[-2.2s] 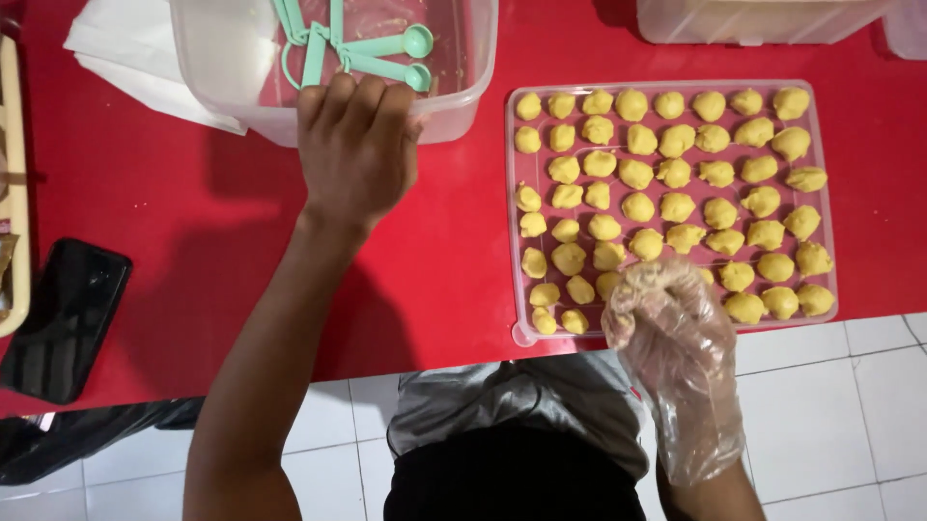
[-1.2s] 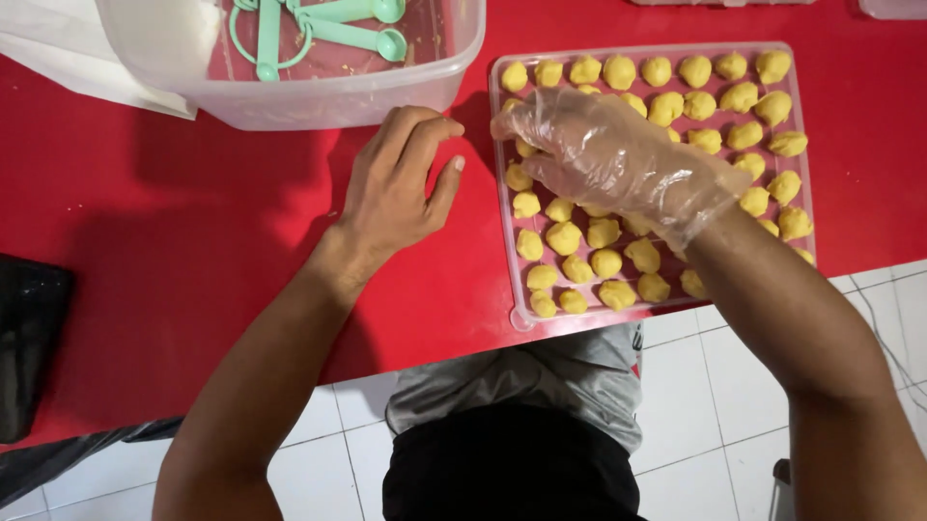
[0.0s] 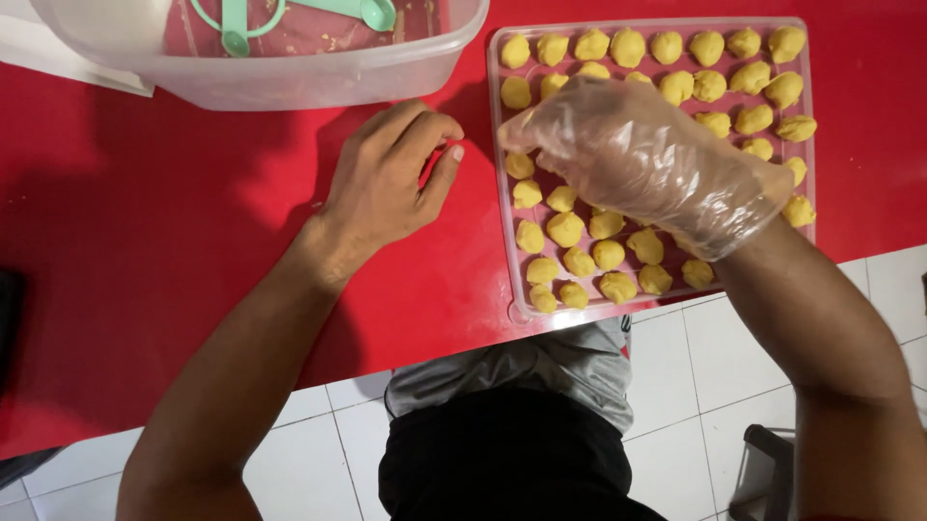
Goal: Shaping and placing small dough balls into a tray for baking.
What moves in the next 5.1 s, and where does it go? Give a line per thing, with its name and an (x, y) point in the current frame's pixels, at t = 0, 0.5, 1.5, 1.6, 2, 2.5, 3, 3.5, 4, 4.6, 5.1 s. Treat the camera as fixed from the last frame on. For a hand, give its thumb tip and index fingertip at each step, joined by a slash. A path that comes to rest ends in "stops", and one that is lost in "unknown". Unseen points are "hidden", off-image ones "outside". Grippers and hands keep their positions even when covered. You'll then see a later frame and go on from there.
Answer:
yellow dough ball: (519, 165) (514, 167) (637, 106) (627, 115) (631, 122) (636, 128) (667, 138) hidden hidden (623, 112) (644, 116)
right hand: (541, 137)/(507, 128) (517, 147)/(504, 153) (601, 136)/(626, 90) (570, 149)/(602, 94) (650, 108)/(638, 125) (615, 108)/(593, 101) (650, 93)/(608, 111) (638, 155)/(663, 127) (652, 115)/(625, 118) (596, 120)/(571, 84) (634, 126)/(623, 107)

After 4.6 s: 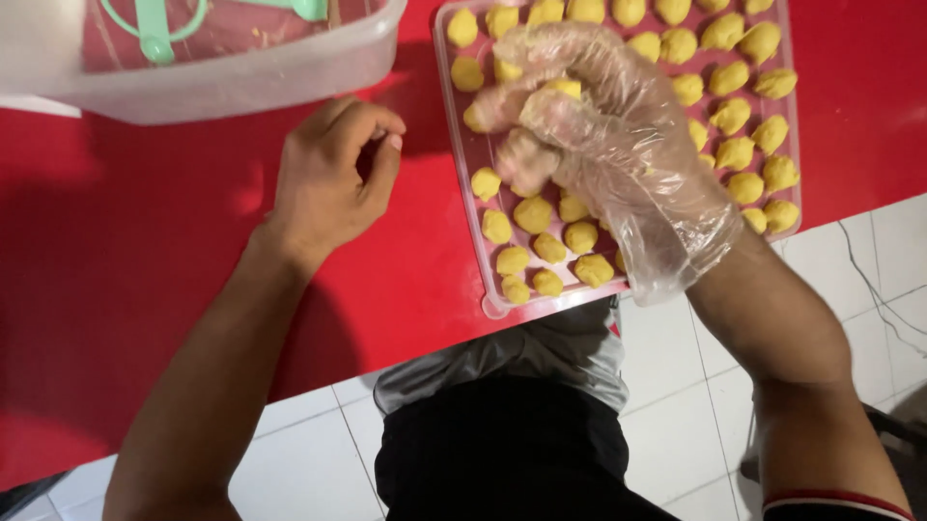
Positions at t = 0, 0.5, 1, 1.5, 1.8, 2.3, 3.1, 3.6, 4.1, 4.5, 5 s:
yellow dough ball: (563, 91) (587, 93) (586, 87) (585, 80) (575, 115) (589, 113) (586, 109) (616, 195) (573, 135) (576, 167) (610, 131)
right hand: (532, 103)/(507, 64) (578, 104)/(563, 86) (585, 72)/(550, 73) (551, 90)/(525, 59) (550, 64)/(540, 101) (534, 144)/(568, 95) (539, 149)/(556, 94) (601, 156)/(617, 205) (597, 112)/(542, 97) (556, 166)/(551, 123) (609, 106)/(582, 89)

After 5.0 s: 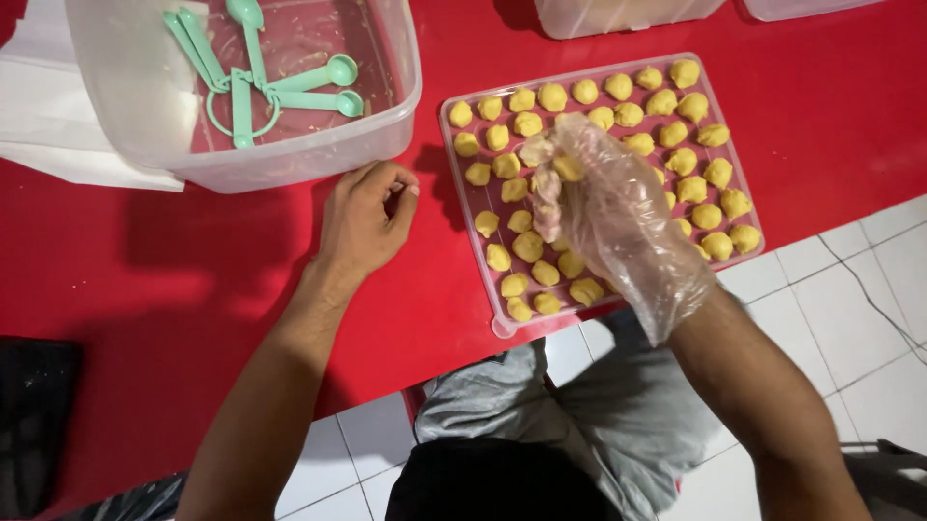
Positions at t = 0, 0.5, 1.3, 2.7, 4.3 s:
yellow dough ball: (568, 166) (580, 151) hidden hidden (532, 154)
left hand: (411, 192)/(414, 187) (403, 184)/(405, 187) (424, 188)/(428, 192) (422, 193)/(427, 196) (439, 203)/(434, 207)
right hand: (563, 148)/(544, 140) (570, 151)/(541, 141) (532, 130)/(557, 136) (506, 133)/(493, 124) (588, 125)/(568, 115)

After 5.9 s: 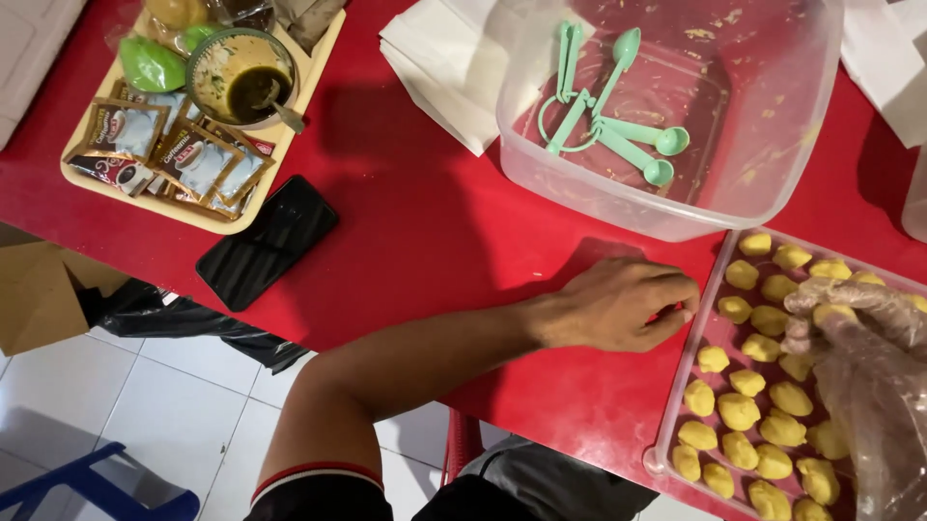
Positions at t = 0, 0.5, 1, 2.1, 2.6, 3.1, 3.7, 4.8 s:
yellow dough ball: hidden hidden hidden (872, 336) (845, 335) (755, 341) (724, 335) (720, 339)

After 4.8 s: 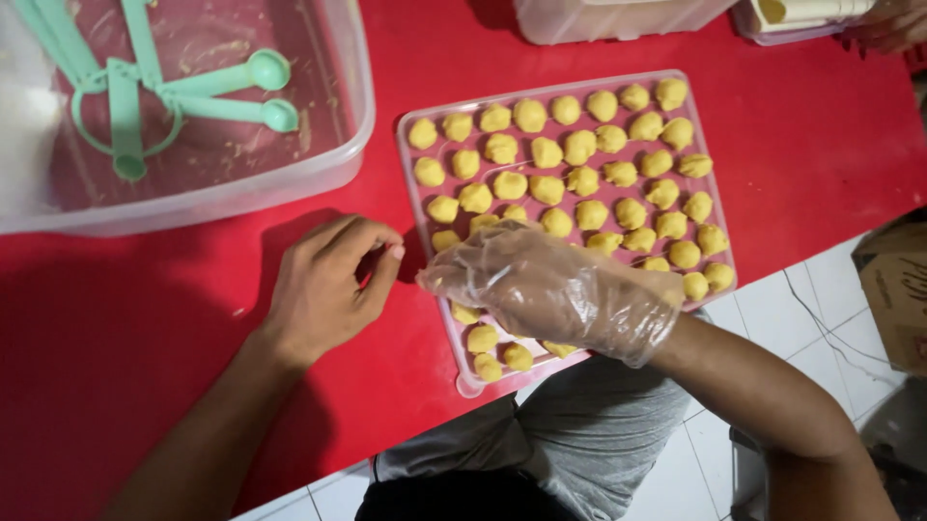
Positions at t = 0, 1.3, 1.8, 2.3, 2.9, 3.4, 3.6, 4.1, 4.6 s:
yellow dough ball: hidden (551, 253) (567, 260) hidden hidden (547, 248) (521, 244) (524, 273) (510, 266)
right hand: (473, 283)/(425, 275) (552, 241)/(535, 224) (545, 286)/(567, 235) (576, 257)/(555, 262) (543, 279)/(538, 268) (529, 256)/(522, 227) (507, 280)/(514, 230) (533, 247)/(492, 265) (526, 255)/(506, 229)

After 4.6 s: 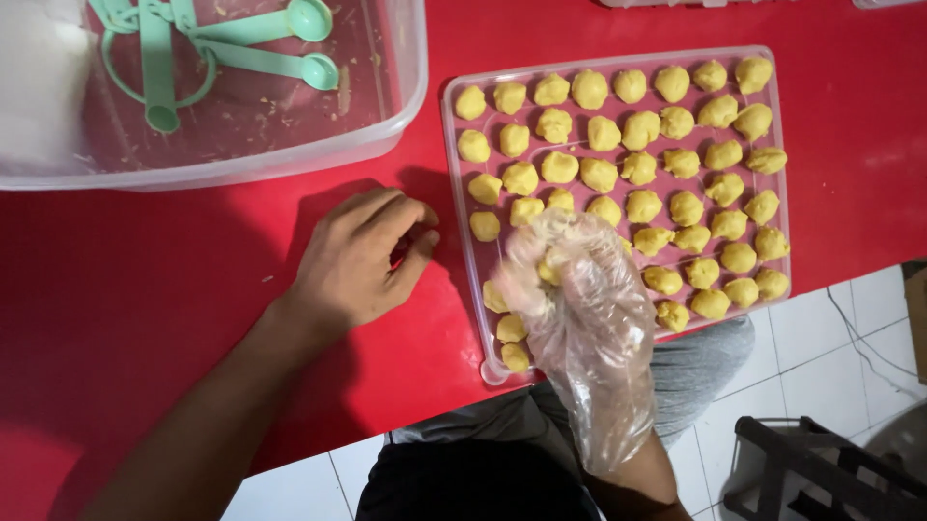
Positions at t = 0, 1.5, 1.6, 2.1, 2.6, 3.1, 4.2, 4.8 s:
yellow dough ball: (550, 269) (595, 299) (594, 303) (580, 289) (580, 305) (564, 302) (574, 283) (612, 312)
right hand: (571, 260)/(550, 227) (592, 279)/(572, 298) (598, 277)/(575, 304) (591, 277)/(563, 282) (592, 263)/(553, 280) (575, 259)/(548, 281) (580, 287)/(582, 240) (611, 278)/(591, 322)

